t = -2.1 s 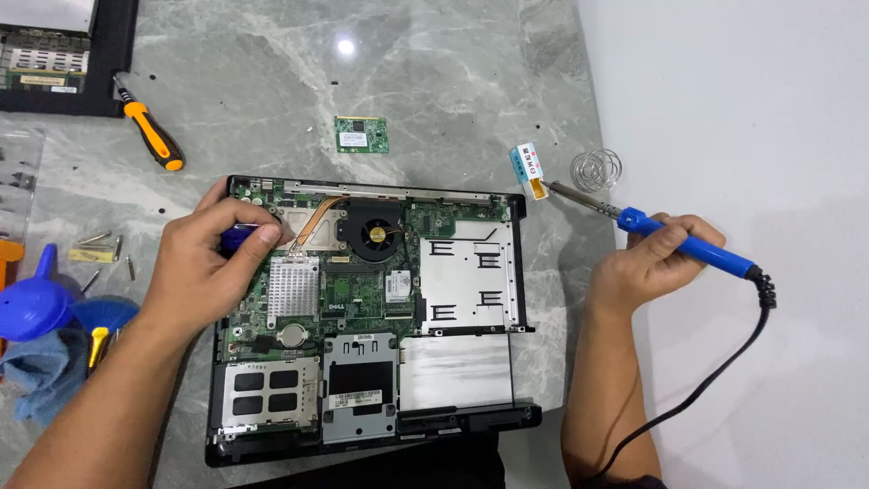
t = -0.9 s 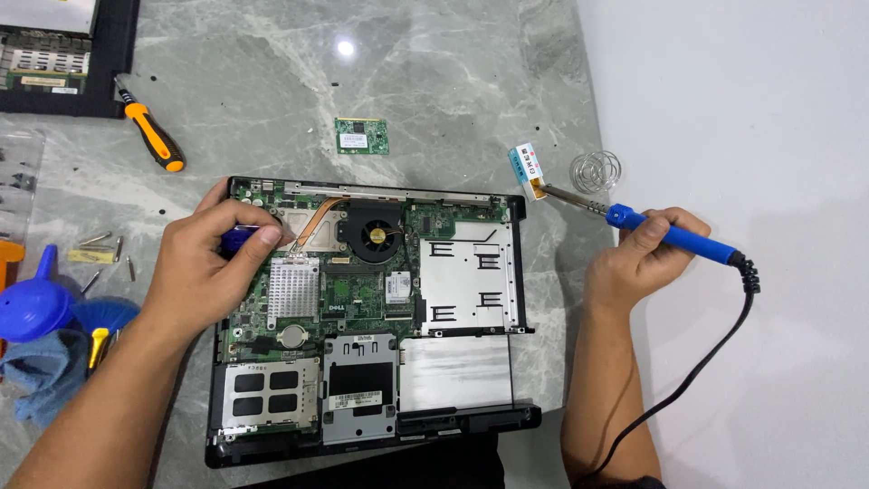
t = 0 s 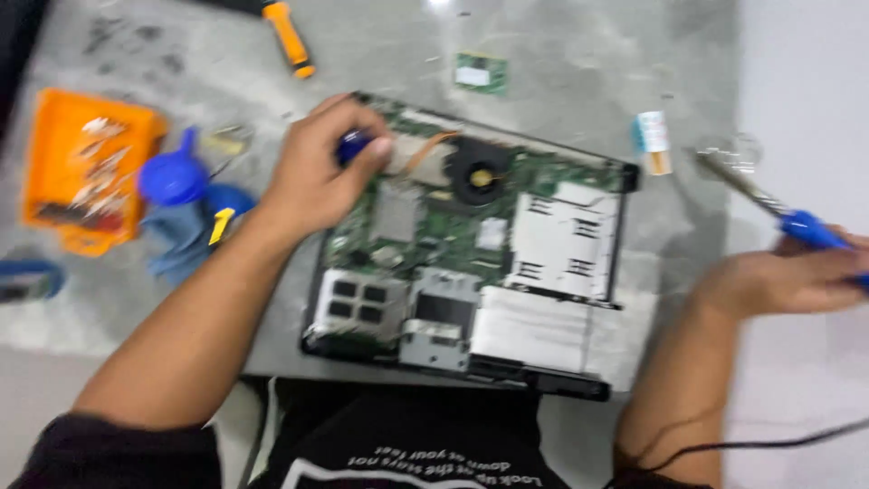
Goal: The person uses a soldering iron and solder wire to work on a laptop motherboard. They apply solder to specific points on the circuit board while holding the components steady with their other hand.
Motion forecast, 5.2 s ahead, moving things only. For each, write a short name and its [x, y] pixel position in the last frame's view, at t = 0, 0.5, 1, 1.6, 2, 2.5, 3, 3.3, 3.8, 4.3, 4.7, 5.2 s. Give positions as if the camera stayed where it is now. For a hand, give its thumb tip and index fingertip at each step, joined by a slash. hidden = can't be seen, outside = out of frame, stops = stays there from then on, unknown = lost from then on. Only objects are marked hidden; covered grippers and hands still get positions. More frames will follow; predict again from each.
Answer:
blue soldering iron: [809, 230] [752, 220] [700, 212] [581, 211] [572, 219] [557, 219] [559, 224] [559, 225] [558, 224] [551, 220] [560, 220] [559, 222]
blue spool of solder wire: [353, 144] [372, 185] [392, 181] [391, 181] [395, 190] [396, 192] [403, 190] [411, 189] [413, 190] [414, 192] hidden hidden
left hand: [387, 140]/[380, 145] [411, 207]/[397, 208] [422, 194]/[409, 201] [424, 200]/[410, 201] [422, 202]/[411, 203] [423, 206]/[411, 203] [428, 200]/[415, 201] [430, 197]/[417, 197] [432, 198]/[419, 197] [434, 202]/[420, 201] stops

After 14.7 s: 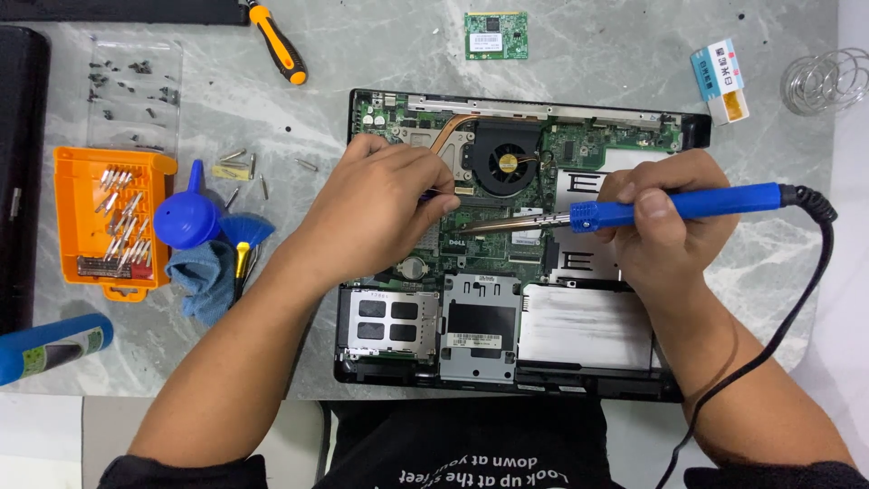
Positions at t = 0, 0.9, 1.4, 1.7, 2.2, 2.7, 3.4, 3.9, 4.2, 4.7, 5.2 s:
blue soldering iron: [610, 215] [613, 213] [613, 213] [612, 214] [613, 213] [614, 214] [613, 213] [617, 212] [621, 212] [710, 182] [687, 221]
blue spool of solder wire: [428, 196] [428, 195] [428, 195] [428, 195] [428, 197] [428, 196] [428, 196] [428, 196] [428, 195] [320, 188] hidden
left hand: [453, 199]/[437, 201] [453, 200]/[436, 202] [454, 201]/[437, 202] [454, 201]/[437, 202] [453, 200]/[437, 202] [454, 201]/[437, 202] [453, 200]/[437, 202] [454, 200]/[438, 201] [454, 199]/[438, 201] [367, 168]/[361, 171] [392, 210]/[358, 214]
right hand: [646, 188]/[633, 193] [649, 185]/[635, 195] [648, 185]/[634, 193] [650, 184]/[635, 195] [649, 183]/[637, 193] [650, 184]/[635, 194] [651, 183]/[635, 192] [656, 183]/[638, 191] [663, 181]/[645, 191] [783, 160]/[745, 167] [754, 234]/[689, 222]

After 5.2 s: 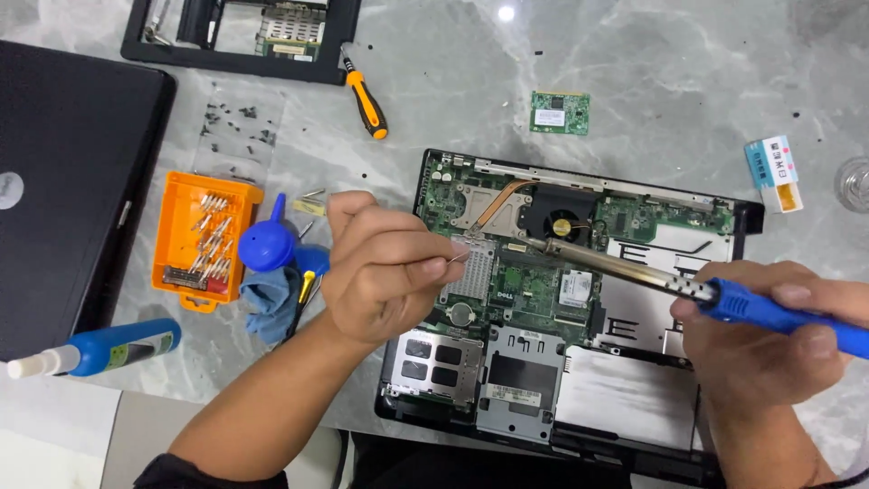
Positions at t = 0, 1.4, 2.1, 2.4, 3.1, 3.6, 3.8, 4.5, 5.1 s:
blue soldering iron: [739, 303] [715, 298] [698, 310] [689, 321] [695, 317] [699, 313] [697, 311] [700, 310] [706, 306]
left hand: [465, 264]/[441, 266] [466, 254]/[442, 249] [470, 250]/[444, 249] [473, 246]/[448, 246] [463, 239]/[446, 240] [468, 242]/[448, 244] stops
right hand: [810, 325]/[740, 302] [786, 323]/[764, 287] [762, 343]/[747, 304] [747, 365]/[728, 323] [757, 363]/[740, 318] [756, 357]/[745, 315] [756, 356]/[749, 307] [757, 352]/[750, 311] [764, 352]/[754, 302]

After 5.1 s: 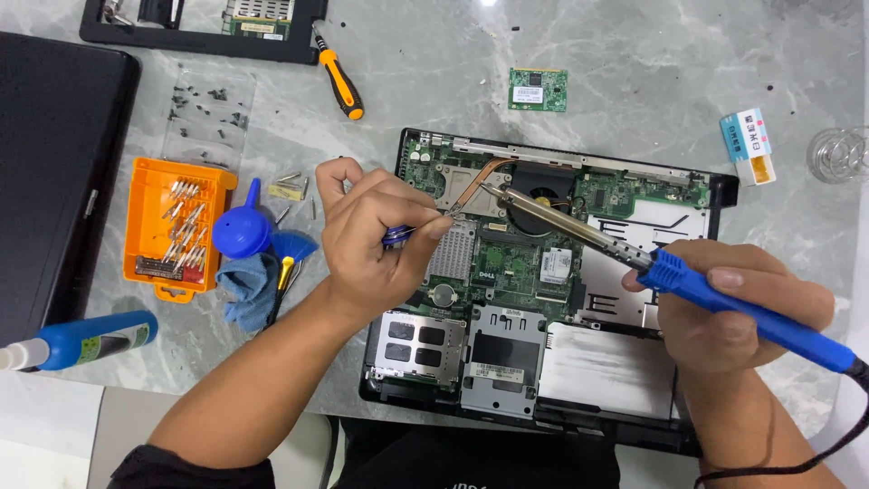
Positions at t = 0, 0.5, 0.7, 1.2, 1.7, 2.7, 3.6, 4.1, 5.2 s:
blue soldering iron: [679, 276] [727, 247] [718, 239] [700, 238] [697, 238] [696, 237] [815, 276] outside [810, 315]
blue spool of solder wire: [396, 236] [378, 216] [374, 203] [381, 204] [380, 204] [380, 203] [359, 200] [367, 195] [374, 195]
left hand: [447, 219]/[429, 223] [415, 195]/[412, 212] [407, 181]/[410, 198] [415, 183]/[419, 199] [414, 183]/[419, 200] [415, 183]/[418, 199] [394, 172]/[397, 188] [401, 168]/[406, 176] [410, 176]/[405, 186]
right hand: [734, 318]/[724, 270] [814, 257]/[767, 230] [804, 244]/[757, 227] [780, 239]/[737, 225] [775, 241]/[732, 225] [772, 242]/[735, 224] [775, 322]/[822, 290] [847, 383]/[867, 346] [782, 352]/[774, 333]

